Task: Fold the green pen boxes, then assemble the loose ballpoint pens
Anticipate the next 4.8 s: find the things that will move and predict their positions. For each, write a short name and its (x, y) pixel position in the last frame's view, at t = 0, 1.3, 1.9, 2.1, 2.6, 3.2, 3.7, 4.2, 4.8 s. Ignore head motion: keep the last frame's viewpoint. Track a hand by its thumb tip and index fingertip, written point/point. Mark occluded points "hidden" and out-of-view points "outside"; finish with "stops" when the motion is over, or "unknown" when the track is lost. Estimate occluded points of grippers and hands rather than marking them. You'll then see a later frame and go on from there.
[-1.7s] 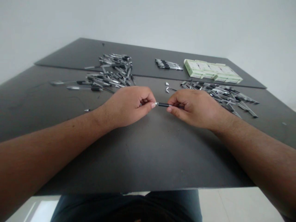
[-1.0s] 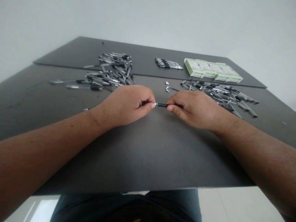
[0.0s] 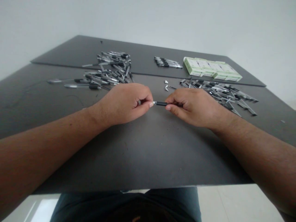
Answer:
ballpoint pen with black grip: (169, 105) (178, 91) (174, 95) (174, 96) (171, 99) (169, 102) stops
clear pen cap with black clip: hidden (137, 97) (138, 96) (140, 92) (147, 96) (152, 101) (154, 100) (154, 101) (154, 102)
left hand: (149, 102)/(148, 105) (134, 91)/(131, 93) (134, 98)/(133, 99) (136, 95)/(136, 94) (143, 99)/(142, 96) (146, 103)/(146, 100) (145, 101)/(147, 100) (146, 101)/(143, 105) (145, 103)/(143, 107)
right hand: (165, 107)/(163, 108) (174, 92)/(173, 95) (171, 97)/(169, 98) (171, 97)/(169, 97) (170, 100)/(167, 99) (169, 104)/(164, 104) stops

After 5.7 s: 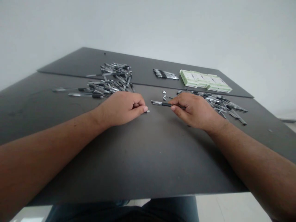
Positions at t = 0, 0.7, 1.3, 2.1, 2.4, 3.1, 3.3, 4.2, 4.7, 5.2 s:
ballpoint pen with black grip: (171, 105) (169, 79) stops
pile of loose pen parts: (216, 103) (216, 103) (216, 103) (216, 103) (216, 103) (211, 105) (210, 103) (199, 101) (207, 101) (207, 101)
left hand: (145, 108)/(141, 111) (144, 108)/(141, 111) (144, 108)/(141, 112) (134, 97)/(135, 98) (136, 99)/(136, 101) (136, 102)/(136, 105) (137, 104)/(136, 107) stops
right hand: (171, 107)/(166, 105) (170, 80)/(168, 81) (170, 79)/(169, 80) (187, 81)/(185, 83) (211, 95)/(208, 95) (199, 130)/(204, 112) (189, 116)/(195, 102) (185, 83)/(187, 79) (183, 97)/(180, 98) (181, 101)/(180, 101)

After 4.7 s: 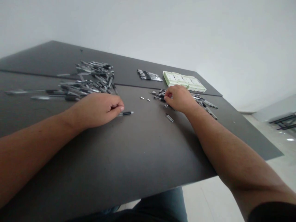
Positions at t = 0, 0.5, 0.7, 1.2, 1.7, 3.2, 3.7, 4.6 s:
thin ink refill: hidden hidden hidden hidden hidden (145, 120) (143, 111) (131, 100)
left hand: (121, 109)/(120, 110) (121, 108)/(121, 110) (119, 106)/(118, 108) (116, 103)/(116, 103) (117, 104)/(116, 105) (118, 104)/(118, 105) (125, 106)/(125, 106) (119, 101)/(118, 102)
right hand: (166, 97)/(164, 98) (165, 101)/(164, 101) (164, 101)/(163, 102) (169, 93)/(166, 89) (166, 99)/(164, 98) (145, 118)/(143, 118) (147, 111)/(142, 111) (160, 98)/(154, 98)

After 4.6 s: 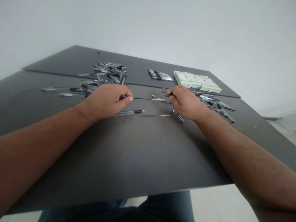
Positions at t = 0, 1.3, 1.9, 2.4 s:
thin ink refill: (142, 99) (142, 98) (142, 100) (142, 107)
clear pen barrel with black grip: (169, 102) (170, 101) (170, 102) (166, 108)
left hand: (131, 99)/(130, 100) (130, 98)/(130, 99) (131, 100)/(131, 101) (138, 106)/(137, 108)
right hand: (171, 97)/(164, 97) (165, 101)/(159, 100) (164, 103)/(157, 101) (159, 108)/(156, 108)

